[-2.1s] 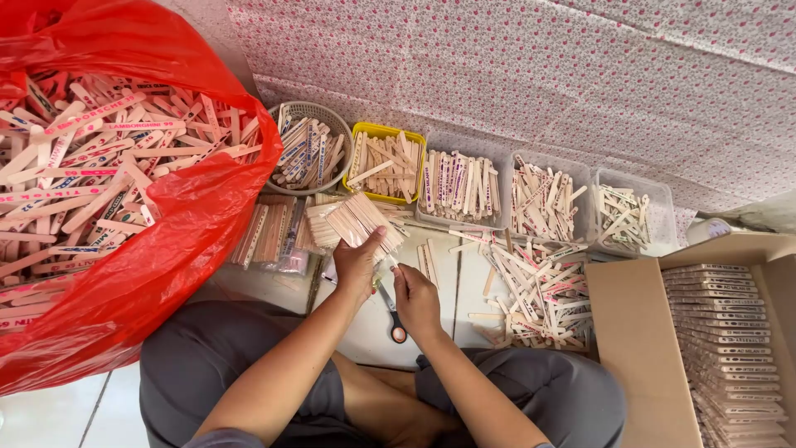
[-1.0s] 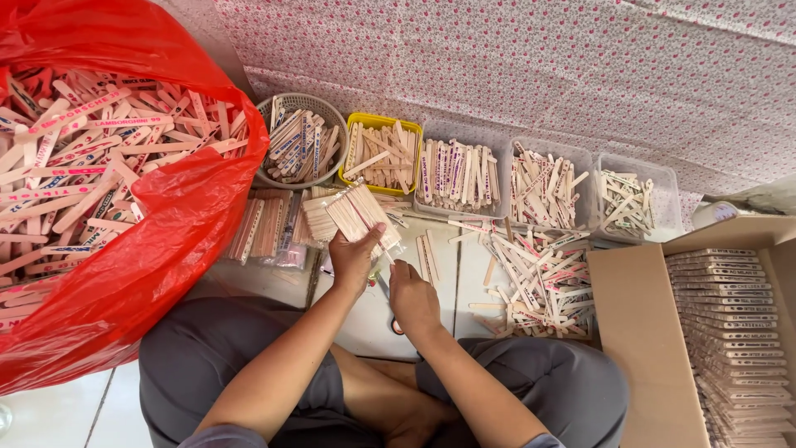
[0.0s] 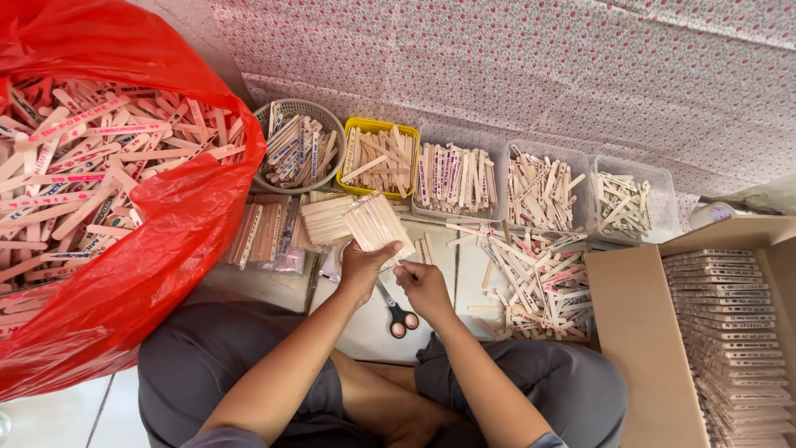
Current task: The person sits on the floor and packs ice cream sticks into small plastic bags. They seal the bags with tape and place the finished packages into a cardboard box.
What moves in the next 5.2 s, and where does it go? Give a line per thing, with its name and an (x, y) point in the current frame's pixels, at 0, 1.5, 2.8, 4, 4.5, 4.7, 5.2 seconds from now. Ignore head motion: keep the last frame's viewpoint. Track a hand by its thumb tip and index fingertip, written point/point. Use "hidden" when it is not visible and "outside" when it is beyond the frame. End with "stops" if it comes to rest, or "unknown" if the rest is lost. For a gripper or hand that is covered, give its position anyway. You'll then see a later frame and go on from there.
clear plastic bag of ice cream sticks: (378, 228) (387, 241) (308, 210) (348, 231) (356, 233) stops
wooden ice cream stick: hidden hidden (396, 221) (412, 267) (394, 260) stops
left hand: (403, 243)/(386, 233) (406, 247)/(393, 251) (319, 204)/(312, 213) (367, 233)/(350, 235) (374, 240)/(358, 238) (379, 238)/(360, 234) (388, 240)/(367, 229)
right hand: (399, 275)/(397, 266) (394, 276)/(398, 248) (403, 237)/(403, 219) (424, 272)/(419, 268) (403, 278)/(400, 269) (400, 282)/(396, 272) (406, 285)/(402, 273)

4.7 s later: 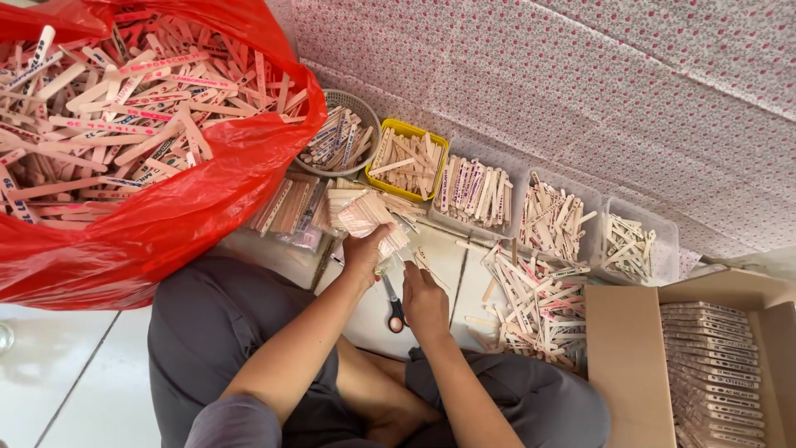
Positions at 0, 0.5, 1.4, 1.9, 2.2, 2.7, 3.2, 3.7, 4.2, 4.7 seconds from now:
clear plastic bag of ice cream sticks: (374, 225) (379, 224) (377, 230) (375, 223) (378, 220) (378, 221) (384, 227) (387, 229) (404, 241) (384, 229)
left hand: (396, 229)/(377, 224) (403, 233)/(385, 220) (399, 228)/(388, 227) (397, 233)/(382, 222) (401, 235)/(388, 223) (397, 238)/(382, 225) (406, 235)/(387, 225) (412, 240)/(395, 232) (429, 257)/(417, 247) (401, 227)/(385, 230)
right hand: (408, 274)/(405, 264) (413, 278)/(411, 267) (412, 275)/(410, 264) (414, 273)/(409, 264) (412, 277)/(409, 268) (410, 278)/(405, 269) (411, 271)/(414, 262) (404, 271)/(407, 268) (407, 271)/(432, 250) (426, 268)/(434, 258)

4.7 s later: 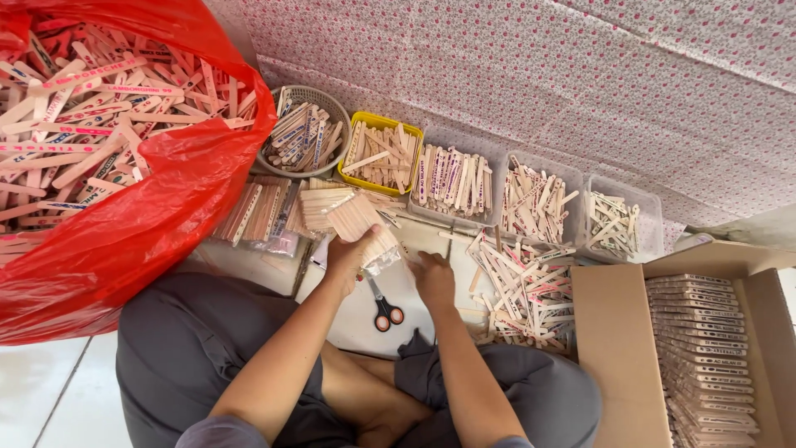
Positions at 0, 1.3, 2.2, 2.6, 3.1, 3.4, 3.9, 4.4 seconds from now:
wooden ice cream stick: (408, 255) (383, 257) (381, 257) (381, 256) (378, 256) (378, 258) (381, 261) (385, 259)
left hand: (379, 225)/(365, 229) (370, 227)/(351, 223) (371, 232)/(354, 229) (373, 226)/(354, 221) (377, 221)/(357, 215) (378, 227)/(363, 220) (384, 233)/(372, 228) (387, 237)/(375, 228)
right hand: (411, 263)/(420, 252) (390, 266)/(387, 264) (387, 267)/(385, 266) (386, 265)/(384, 265) (384, 266)/(383, 265) (385, 266)/(385, 266) stops

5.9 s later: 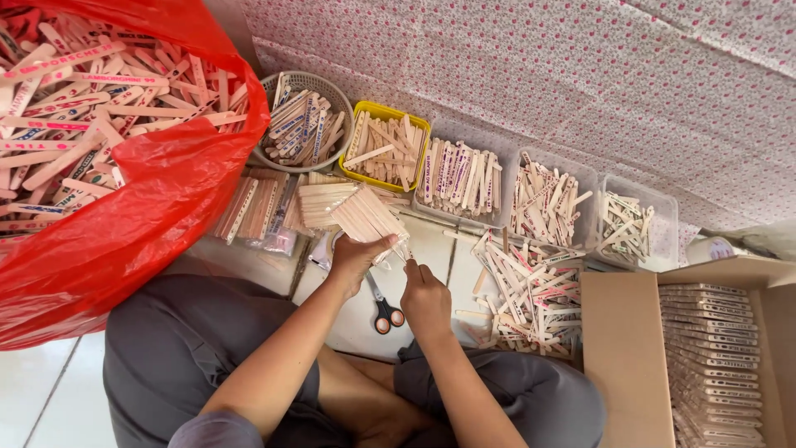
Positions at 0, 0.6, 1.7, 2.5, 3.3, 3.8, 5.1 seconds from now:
clear plastic bag of ice cream sticks: (369, 220) (377, 223) (387, 250) (392, 249) (413, 274) (416, 282) (401, 250)
wooden ice cream stick: (407, 251) (407, 250) (456, 249) (451, 247) hidden hidden hidden
left hand: (396, 240)/(377, 228) (411, 253)/(396, 237) (390, 252)/(368, 233) (401, 253)/(376, 232) (423, 284)/(400, 258) (418, 291)/(395, 264) (419, 251)/(392, 231)
right hand: (410, 269)/(411, 264) (408, 262)/(407, 258) (441, 259)/(440, 264) (451, 251)/(440, 260) (488, 244)/(427, 257) (480, 253)/(430, 252) (427, 257)/(426, 261)

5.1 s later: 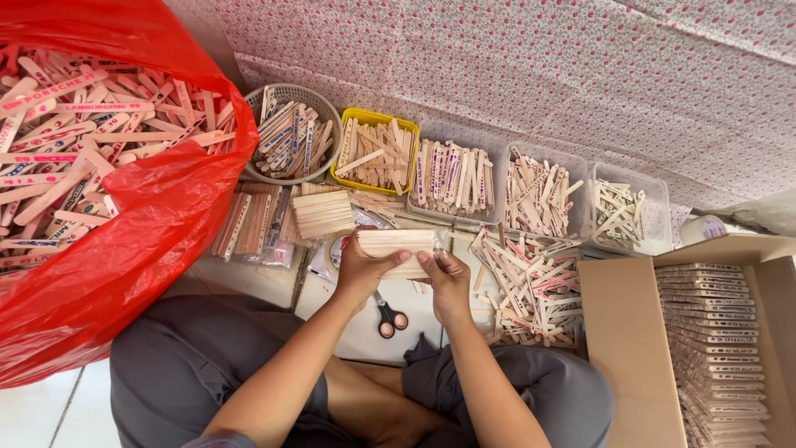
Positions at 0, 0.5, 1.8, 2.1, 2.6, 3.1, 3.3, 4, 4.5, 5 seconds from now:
clear plastic bag of ice cream sticks: (398, 253) (411, 254) (402, 262) (400, 260) (396, 278) (394, 264) (397, 248) (407, 243) (377, 245) (401, 260)
printed wooden ice cream stick: (419, 285) (419, 285) hidden hidden hidden hidden hidden hidden (415, 259) (457, 256)
left hand: (416, 253)/(388, 235) (408, 265)/(396, 250) (398, 266)/(399, 254) (399, 267)/(400, 257) (394, 254)/(392, 240) (377, 229)/(380, 235) (372, 223)/(379, 221) (404, 247)/(400, 239) (365, 254)/(377, 227) (393, 255)/(391, 221)
right hand: (425, 257)/(424, 261) (434, 254)/(437, 250) (400, 265)/(405, 247) (399, 265)/(403, 245) (399, 280)/(397, 265) (406, 270)/(403, 259) (410, 257)/(406, 251) (416, 250)/(413, 246) (419, 272)/(425, 264) (455, 266)/(454, 262)

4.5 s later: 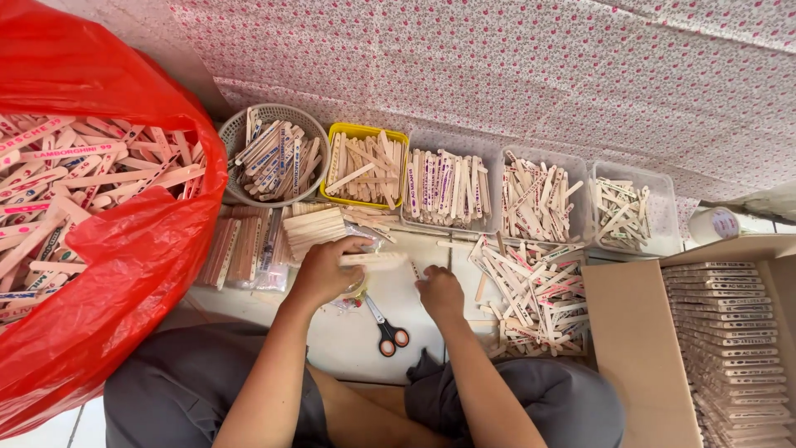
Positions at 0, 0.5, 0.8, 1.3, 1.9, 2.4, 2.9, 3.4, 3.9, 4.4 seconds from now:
clear plastic bag of ice cream sticks: (373, 263) (399, 275) (412, 275) (412, 281) (419, 272) (408, 260) (388, 241) (380, 243) stops
printed wooden ice cream stick: (415, 270) (458, 265) (452, 293) (438, 286) (447, 257) (454, 253) (426, 272) (405, 279) (405, 279) (412, 280)
left hand: (361, 273)/(372, 244) (391, 270)/(386, 236) (408, 301)/(415, 260) (412, 307)/(420, 261) (424, 298)/(430, 245) (403, 261)/(395, 285) (418, 245)/(400, 249) (421, 245)/(396, 254) (418, 243)/(395, 240) (418, 245)/(396, 240)
right hand: (421, 283)/(426, 274) (456, 276)/(455, 271) (466, 297)/(460, 300) (447, 290)/(446, 294) (437, 266)/(436, 266) (443, 255)/(436, 261) (424, 277)/(414, 278) (413, 295)/(411, 293) stops

